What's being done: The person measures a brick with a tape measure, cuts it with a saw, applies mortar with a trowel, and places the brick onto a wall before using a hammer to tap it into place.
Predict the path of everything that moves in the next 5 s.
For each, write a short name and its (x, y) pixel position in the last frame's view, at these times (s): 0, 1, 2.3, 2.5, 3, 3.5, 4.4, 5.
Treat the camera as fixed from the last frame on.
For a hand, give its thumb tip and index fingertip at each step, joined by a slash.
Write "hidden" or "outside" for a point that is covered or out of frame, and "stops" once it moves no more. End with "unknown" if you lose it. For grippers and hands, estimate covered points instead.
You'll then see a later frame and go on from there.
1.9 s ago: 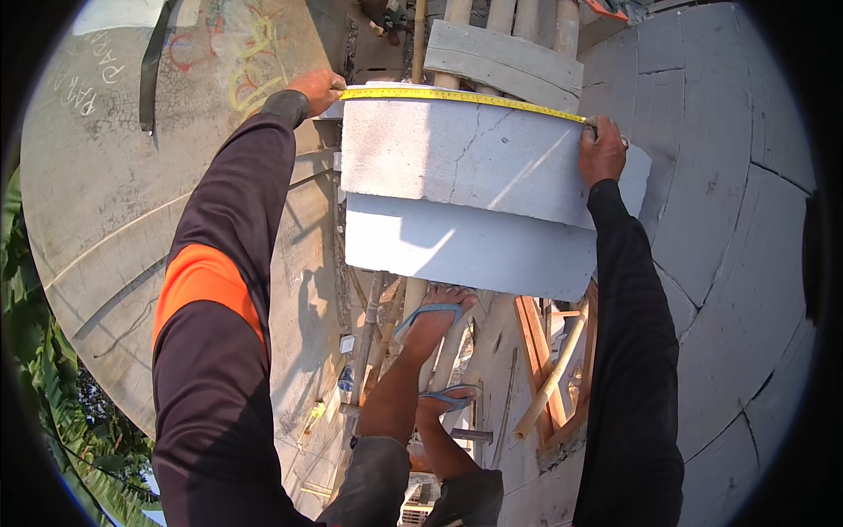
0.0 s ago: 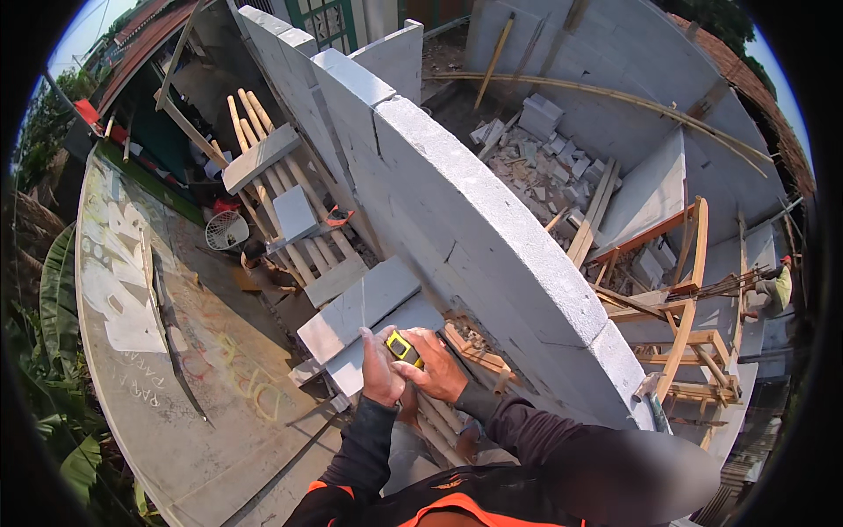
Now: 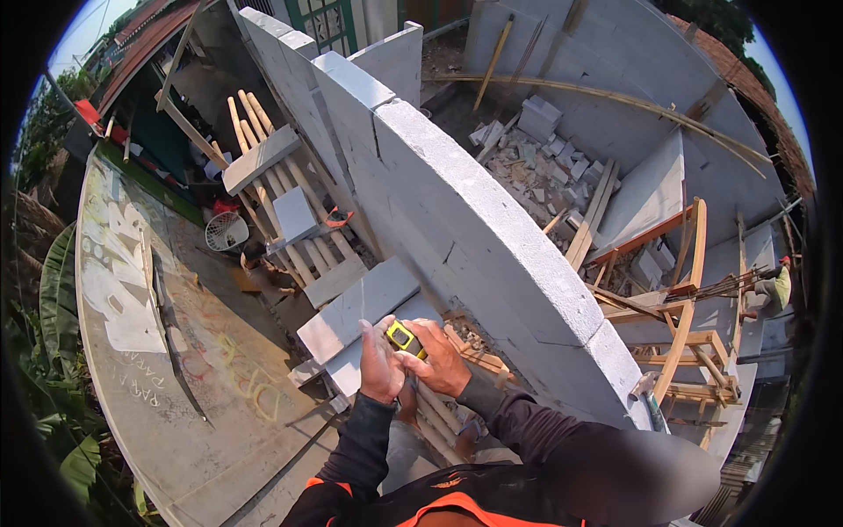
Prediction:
yellow and black tape measure: (404, 340) (486, 169) hidden hidden hidden hidden hidden hidden
hand saw with orange handle: (319, 227) (319, 227) (319, 227) (319, 227) (319, 227) (319, 227) (316, 240) (321, 251)
left hand: (357, 325)/(394, 317) (363, 397)/(370, 407) (370, 299)/(349, 291) unknown
right hand: (402, 354)/(409, 321) (489, 148)/(512, 150) (369, 267)/(371, 258) (365, 255)/(367, 247) (357, 241)/(357, 229) (352, 228)/(349, 218) (351, 241)/(350, 240) (365, 259)/(360, 255)

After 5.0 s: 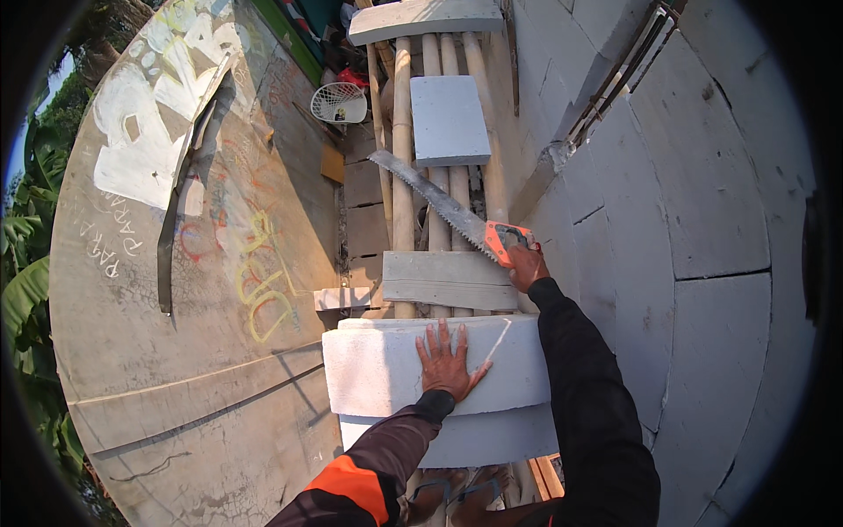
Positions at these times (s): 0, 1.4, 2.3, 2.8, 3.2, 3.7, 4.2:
long white cracked brick: (448, 368) (470, 365) (472, 357) stops
hand saw with orange handle: (457, 215) (534, 394) (540, 463) (521, 465) (523, 463) (518, 464) (513, 460)
left hand: (488, 364)/(459, 326) (480, 354)/(459, 322) (498, 359)/(461, 322) (504, 360)/(463, 318) stops
right hand: (515, 268)/(512, 258) (487, 450)/(505, 432) (513, 500)/(522, 494) (500, 503)/(515, 489) (503, 499)/(516, 484) (497, 501)/(510, 487) (492, 513)/(506, 497)

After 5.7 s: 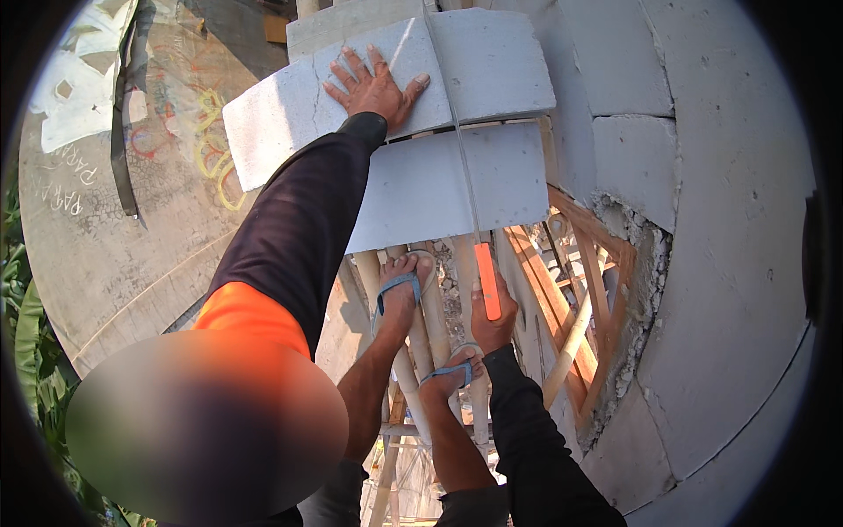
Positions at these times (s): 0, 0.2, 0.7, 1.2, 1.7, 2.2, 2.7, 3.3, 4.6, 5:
hand saw with orange handle: (470, 195) (473, 216) (474, 206) (479, 271) (470, 226) (474, 232) (474, 220) (475, 236) (460, 152) (462, 154)
right hand: (476, 311)/(488, 285) (479, 309)/(491, 285) (480, 321)/(493, 294) (481, 345)/(494, 319) (476, 334)/(488, 309) (480, 319)/(491, 293) (478, 312)/(490, 284) (480, 303)/(491, 278) (477, 283)/(487, 254) (481, 280)/(490, 248)

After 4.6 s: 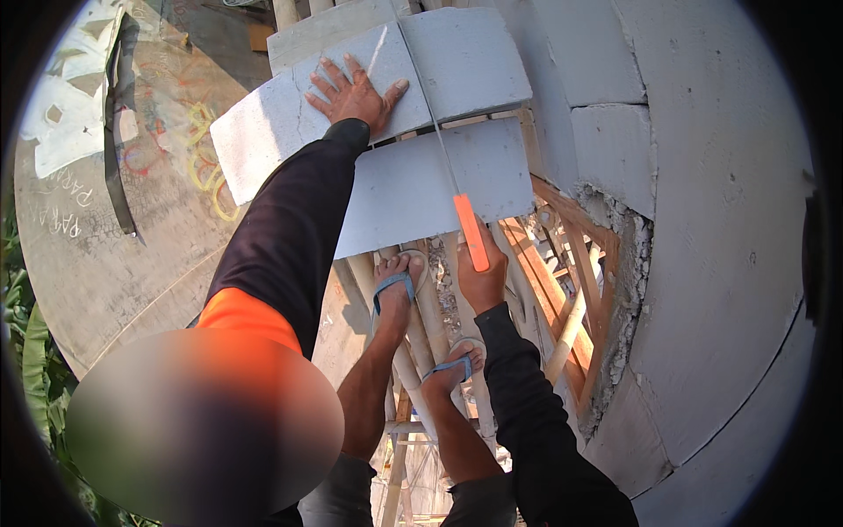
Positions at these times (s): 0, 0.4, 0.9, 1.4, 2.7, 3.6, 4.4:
long white cracked brick: (369, 87) (369, 87) (369, 87) (369, 87) (369, 87) (369, 87) (370, 106)
hand saw with orange handle: (444, 152) (445, 154) (466, 230) (446, 160) (467, 239) (489, 331) (416, 223)
right hand: (469, 278)/(476, 250) (472, 275)/(478, 243) (478, 298)/(487, 271) (474, 292)/(481, 265) (478, 307)/(486, 281) (503, 427)/(509, 407) (515, 233)/(526, 221)

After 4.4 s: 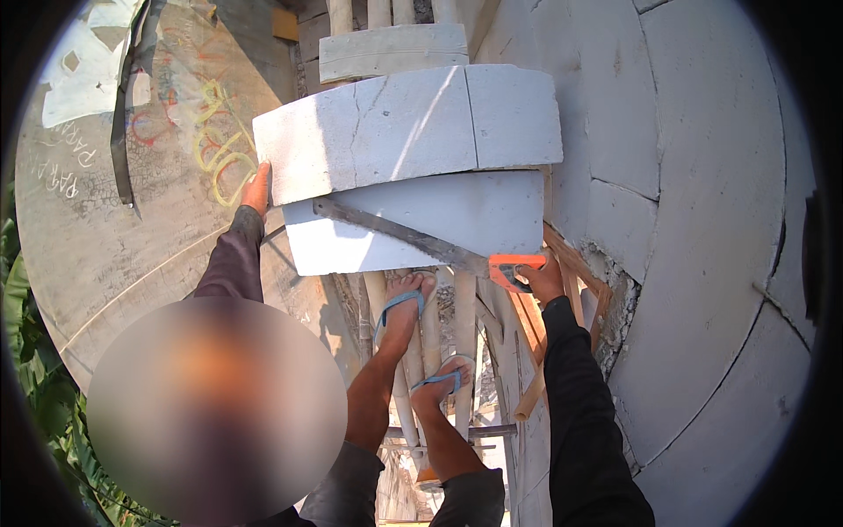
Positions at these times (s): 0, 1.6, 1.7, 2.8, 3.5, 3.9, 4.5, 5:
long white cracked brick: (402, 126) (374, 187) (373, 177) (391, 184) (383, 204) (444, 325) outside outside
hand saw with orange handle: (432, 246) (486, 250) stops
left hand: (265, 161)/(265, 169) (342, 329)/(342, 309) (351, 329)/(351, 306) (400, 305)/(397, 290) (392, 318)/(408, 297) (395, 417)/(374, 389) unknown
right hand: (519, 268)/(528, 258) (426, 24)/(465, 14) (413, 16)/(451, 5) (404, 37)/(430, 15) (400, 200)/(432, 187) (448, 376)/(525, 325) outside outside

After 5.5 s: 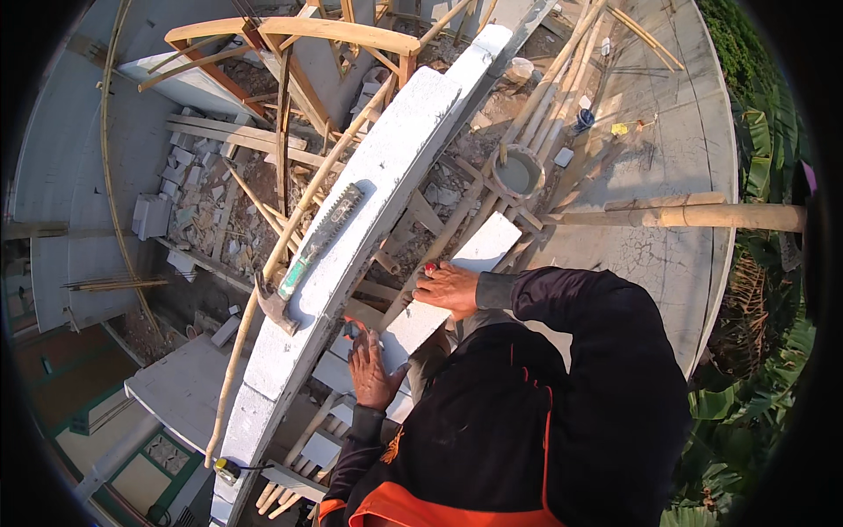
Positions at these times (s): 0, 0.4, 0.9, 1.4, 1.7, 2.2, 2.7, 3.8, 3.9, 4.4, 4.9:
long white cracked brick: (445, 292) (496, 284) (490, 264) (486, 244) (458, 247) (466, 209) (477, 198) (453, 224) (448, 229) (443, 235) (446, 242)
trowel with wooden handle: (503, 155) (503, 155) (503, 155) (503, 155) (503, 155) (503, 155) (503, 161) (488, 228) (485, 225) (473, 253) (511, 235)
left hand: (406, 369)/(372, 332) (426, 338)/(387, 293) (435, 299)/(392, 263) (452, 295)/(450, 321) (432, 275)/(430, 286) (462, 224)/(435, 214) (475, 222)/(456, 206) (431, 256)/(411, 233) (426, 263)/(405, 245) (424, 276)/(404, 258) (422, 284)/(405, 262)
right hand: (454, 310)/(419, 295) (511, 303)/(492, 269) (505, 285)/(501, 247) (495, 232)/(505, 233) (479, 247)/(478, 250) (499, 205)/(509, 207) (506, 160)/(502, 156) (484, 249)/(492, 240) (483, 245)/(491, 236) (476, 278)/(482, 265) (504, 255)/(511, 252)

